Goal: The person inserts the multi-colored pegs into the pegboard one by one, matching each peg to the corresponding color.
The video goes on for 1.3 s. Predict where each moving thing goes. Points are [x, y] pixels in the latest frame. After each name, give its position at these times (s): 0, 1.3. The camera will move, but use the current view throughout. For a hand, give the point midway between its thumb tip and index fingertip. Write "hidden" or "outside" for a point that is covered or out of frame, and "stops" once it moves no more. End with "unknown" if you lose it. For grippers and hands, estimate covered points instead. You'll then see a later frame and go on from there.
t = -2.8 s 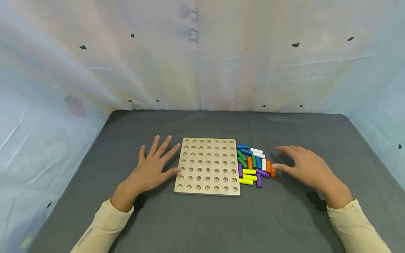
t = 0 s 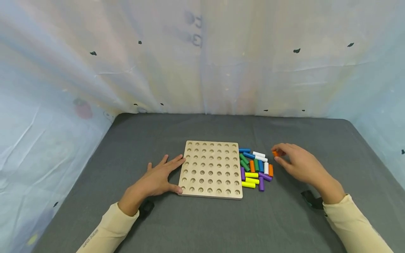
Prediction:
orange peg: [276, 154] [226, 140]
right hand: [272, 157] [222, 141]

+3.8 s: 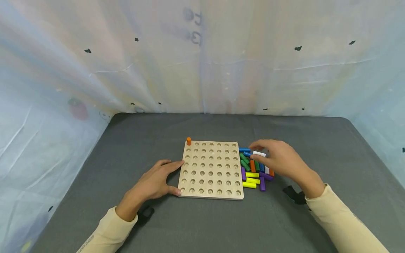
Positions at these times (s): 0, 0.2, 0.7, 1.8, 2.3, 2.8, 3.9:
orange peg: [272, 173] [272, 173] [272, 173] [272, 167] [273, 166] [273, 163] [232, 139]
right hand: [248, 155] [263, 162] [270, 166] [269, 169] [270, 168] [270, 166] [228, 142]

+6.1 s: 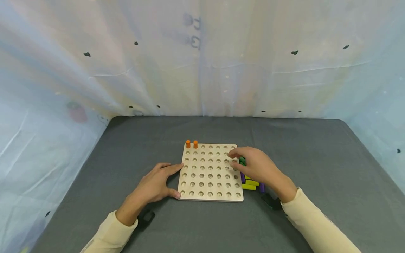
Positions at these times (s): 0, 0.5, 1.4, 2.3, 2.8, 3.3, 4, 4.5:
orange peg: hidden hidden [252, 165] [253, 166] [254, 161] [254, 162] [235, 148] [218, 142]
right hand: [227, 162] [245, 167] [248, 167] [248, 165] [250, 162] [251, 164] [231, 149] [215, 142]

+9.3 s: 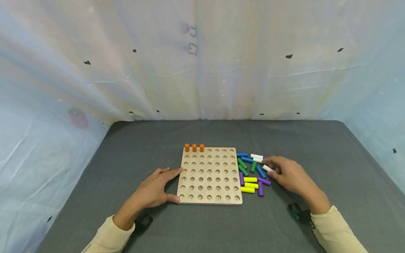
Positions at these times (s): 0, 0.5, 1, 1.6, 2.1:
white peg: [268, 169] [268, 167] [267, 166] [248, 155] [218, 150]
right hand: [263, 169] [266, 167] [264, 167] [245, 156] [214, 151]

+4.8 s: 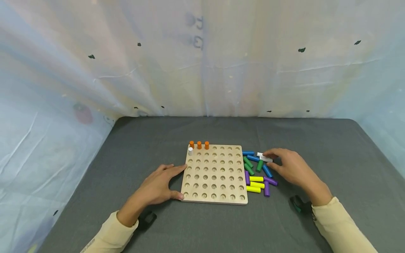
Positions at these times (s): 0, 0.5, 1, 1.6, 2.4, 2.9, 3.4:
white peg: [266, 159] [268, 161] [273, 158] [274, 158] [273, 159] [274, 159] [252, 153]
right hand: [264, 162] [265, 163] [269, 158] [271, 160] [270, 159] [271, 159] [249, 154]

